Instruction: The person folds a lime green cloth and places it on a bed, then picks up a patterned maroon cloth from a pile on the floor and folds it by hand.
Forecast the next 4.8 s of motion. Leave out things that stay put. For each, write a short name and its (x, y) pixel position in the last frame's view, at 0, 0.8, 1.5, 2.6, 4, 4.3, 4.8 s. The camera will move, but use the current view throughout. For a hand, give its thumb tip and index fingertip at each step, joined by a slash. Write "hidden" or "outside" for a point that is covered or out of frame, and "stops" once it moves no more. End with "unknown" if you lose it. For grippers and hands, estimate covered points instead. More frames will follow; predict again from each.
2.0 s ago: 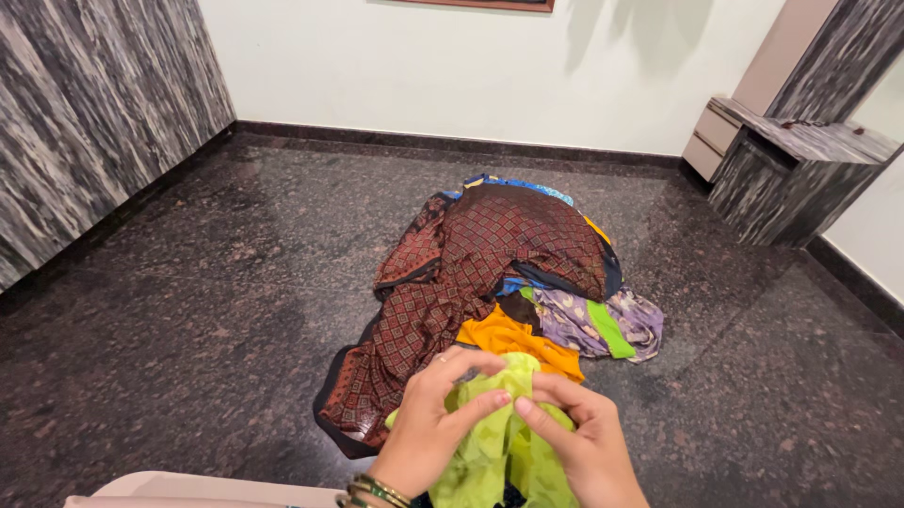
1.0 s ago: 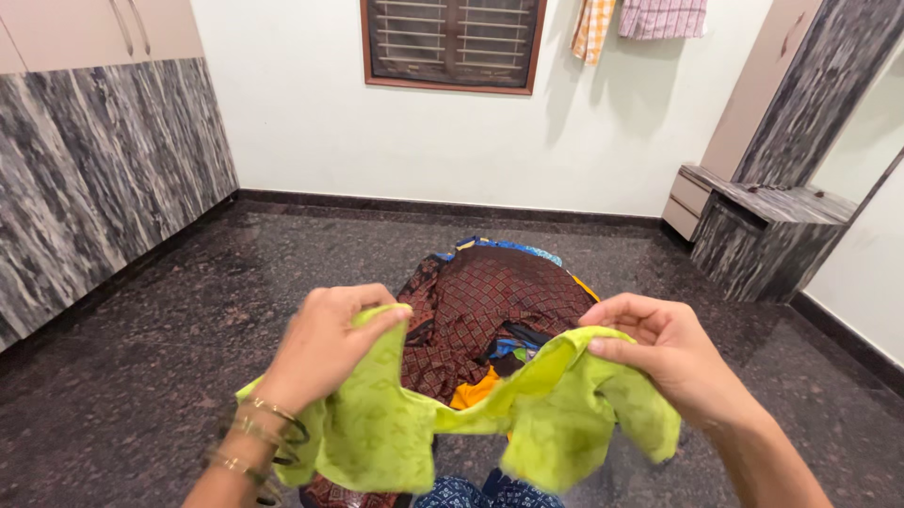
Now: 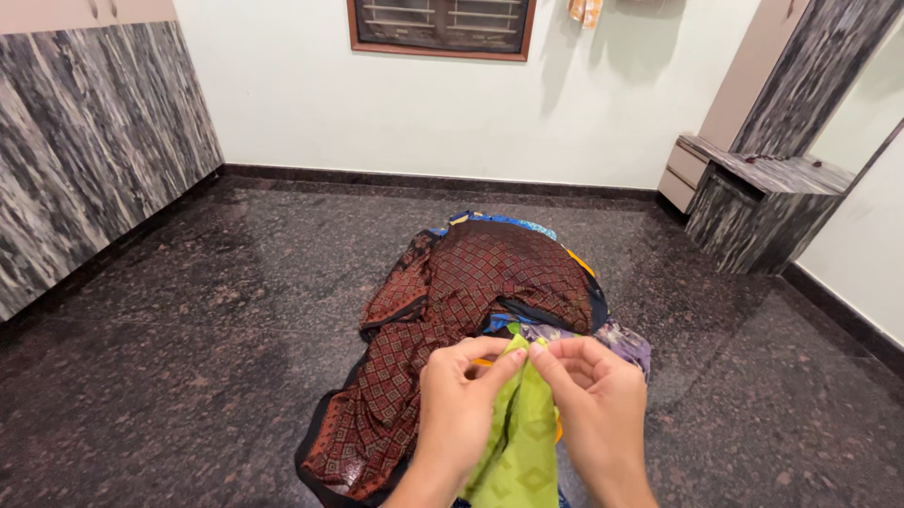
lime green blouse: (520, 430) (541, 419) (510, 367) outside outside outside outside
left hand: (521, 356)/(523, 351) (533, 392)/(510, 372) (446, 291)/(434, 310) outside outside outside outside
right hand: (540, 351)/(540, 354) (561, 337)/(559, 321) (631, 326)/(624, 321) outside outside outside outside

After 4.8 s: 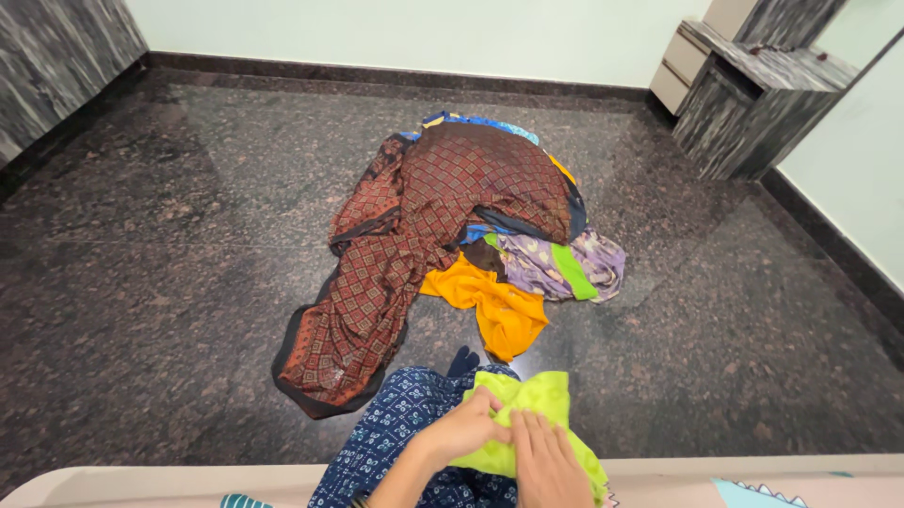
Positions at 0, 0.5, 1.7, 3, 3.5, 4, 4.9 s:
lime green blouse: (530, 416) (348, 374) outside hidden outside outside outside
left hand: (514, 429)/(501, 404) (306, 387)/(341, 368) outside outside outside outside outside
right hand: (527, 464)/(518, 415) (311, 444)/(334, 379) (260, 492)/(238, 490) outside/(153, 489) outside outside outside

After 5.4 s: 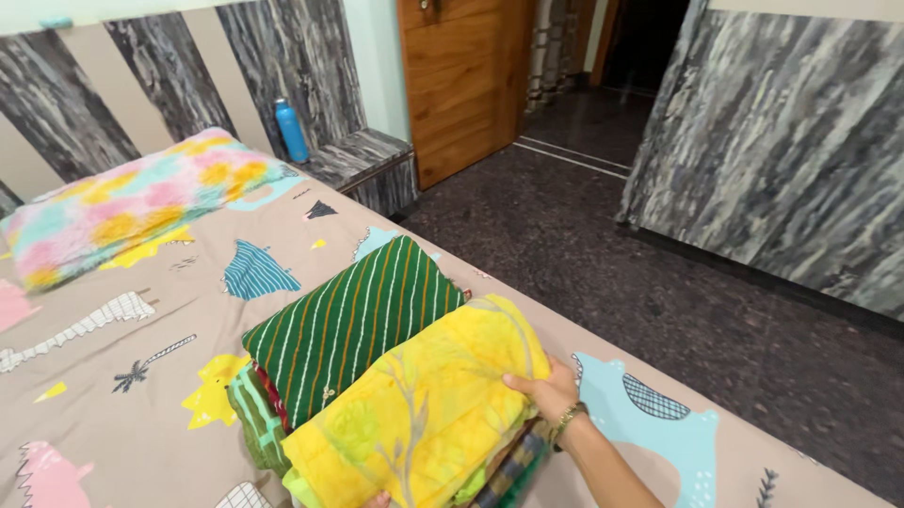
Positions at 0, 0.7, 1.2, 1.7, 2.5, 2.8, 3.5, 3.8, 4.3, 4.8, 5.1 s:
folded yellow floral cloth: (417, 409) (416, 390) (416, 390) (416, 390) hidden hidden hidden hidden hidden hidden hidden
left hand: (335, 459)/(325, 416) (454, 416)/(404, 348) (447, 449)/(401, 370) (427, 432)/(415, 381) outside outside outside outside outside outside unknown
right hand: (505, 372)/(515, 349) (439, 356)/(433, 299) (442, 390)/(470, 328) (728, 500)/(716, 465) outside outside unknown

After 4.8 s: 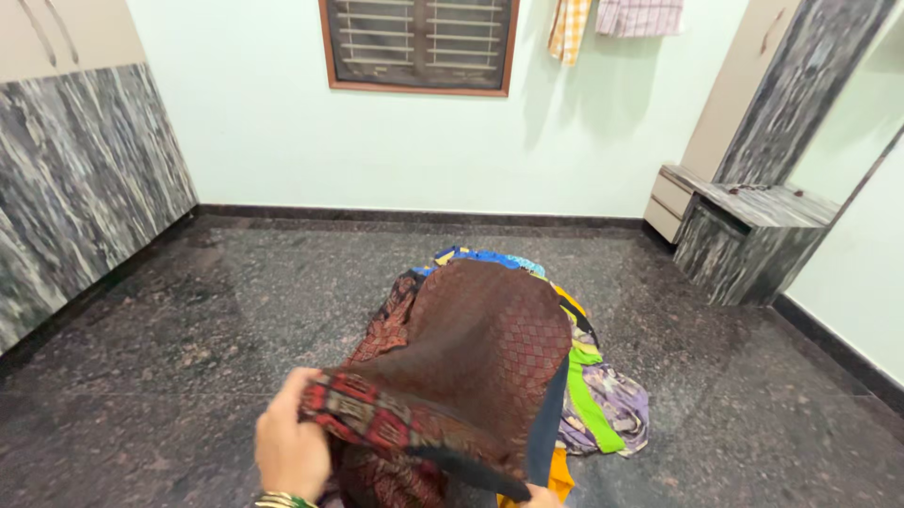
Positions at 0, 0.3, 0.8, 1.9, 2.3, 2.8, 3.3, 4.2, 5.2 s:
maroon patterned cloth with dark border: (452, 381) (496, 370) (599, 299) (578, 327) (555, 327) (502, 341) (639, 334) (538, 410) (578, 375)
left hand: (313, 413)/(324, 379) (376, 368)/(400, 362) (429, 178)/(453, 142) (602, 260)/(607, 239) (599, 227)/(598, 234) (472, 252)/(480, 239) (465, 253)/(471, 252) (568, 375)/(567, 373) (517, 369)/(507, 368)
right hand: (537, 430)/(520, 435) (711, 280)/(676, 267) outside (632, 255)/(626, 231) (586, 282)/(594, 243) (697, 356)/(691, 363) (900, 284)/(899, 260) (586, 386)/(577, 377) (753, 331)/(755, 328)

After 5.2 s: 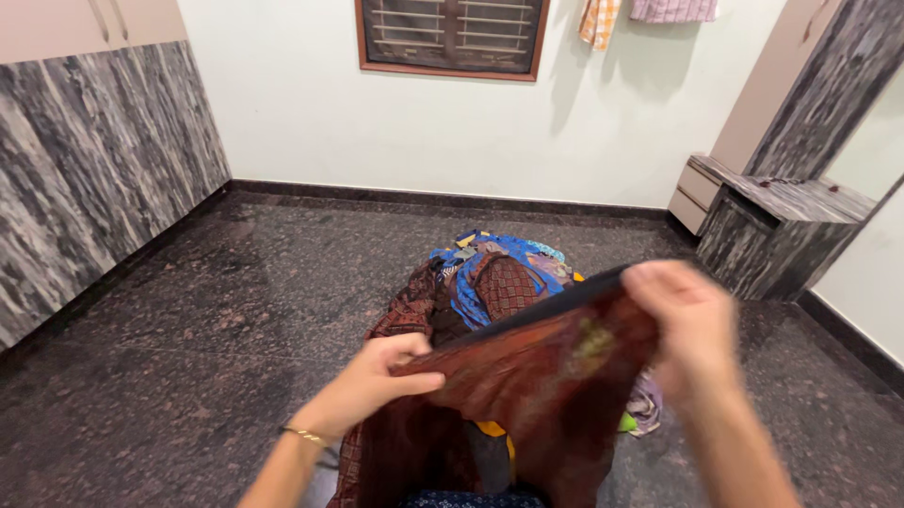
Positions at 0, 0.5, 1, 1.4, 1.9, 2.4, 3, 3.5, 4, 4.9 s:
maroon patterned cloth with dark border: (501, 395) (466, 428) (505, 373) (501, 412) (485, 420) (481, 417) (564, 381) (459, 327) (458, 401) (489, 421)
left hand: (436, 381)/(427, 382) (470, 353)/(473, 355) (328, 353)/(330, 318) (385, 320)/(399, 314) (497, 356)/(490, 352) (498, 355)/(494, 353) (333, 330)/(321, 329) (176, 216)/(225, 197) (512, 279)/(511, 293) (495, 347)/(497, 338)
right hand: (636, 279)/(636, 275) (498, 357)/(490, 331) (703, 264)/(693, 261) (634, 322)/(638, 306) (505, 364)/(497, 358) (516, 335)/(516, 351) (854, 286)/(848, 284) (741, 317)/(738, 318) (505, 327)/(513, 282) (539, 334)/(527, 311)

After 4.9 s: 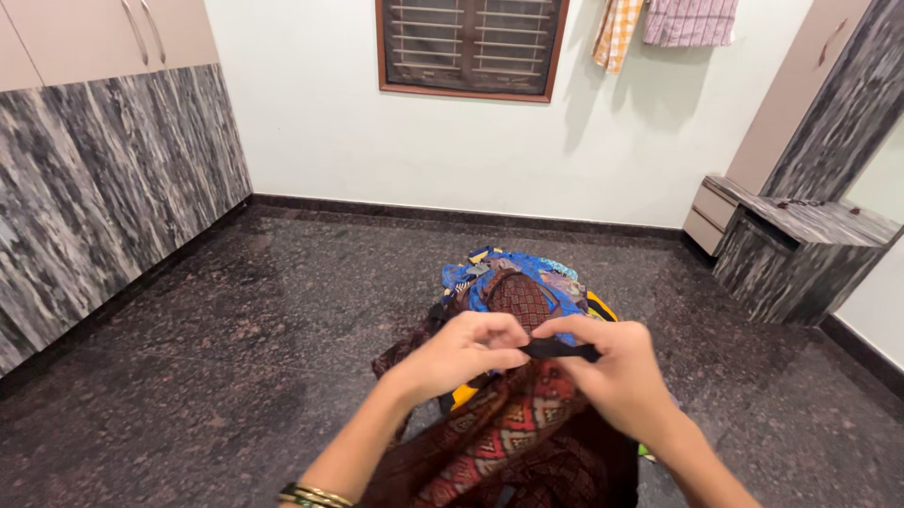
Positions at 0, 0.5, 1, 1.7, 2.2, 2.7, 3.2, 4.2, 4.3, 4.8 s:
maroon patterned cloth with dark border: (508, 437) (488, 411) (537, 417) (478, 462) (474, 465) (484, 472) (500, 438) (500, 433) (515, 419) (537, 399)
left hand: (516, 362)/(518, 354) (396, 316)/(400, 290) (277, 331)/(287, 309) (500, 422)/(491, 392) (505, 416)/(501, 414) (504, 475)/(493, 431) (467, 417)/(474, 395) (485, 397)/(477, 395) (448, 393)/(437, 391) (393, 295)/(401, 302)
right hand: (561, 352)/(549, 328) (590, 363)/(590, 347) (800, 353)/(806, 354) (516, 428)/(514, 415) (517, 439)/(519, 416) (524, 471)/(522, 457) (620, 367)/(603, 368) (583, 358)/(570, 354) (656, 335)/(643, 328) (751, 317)/(753, 311)

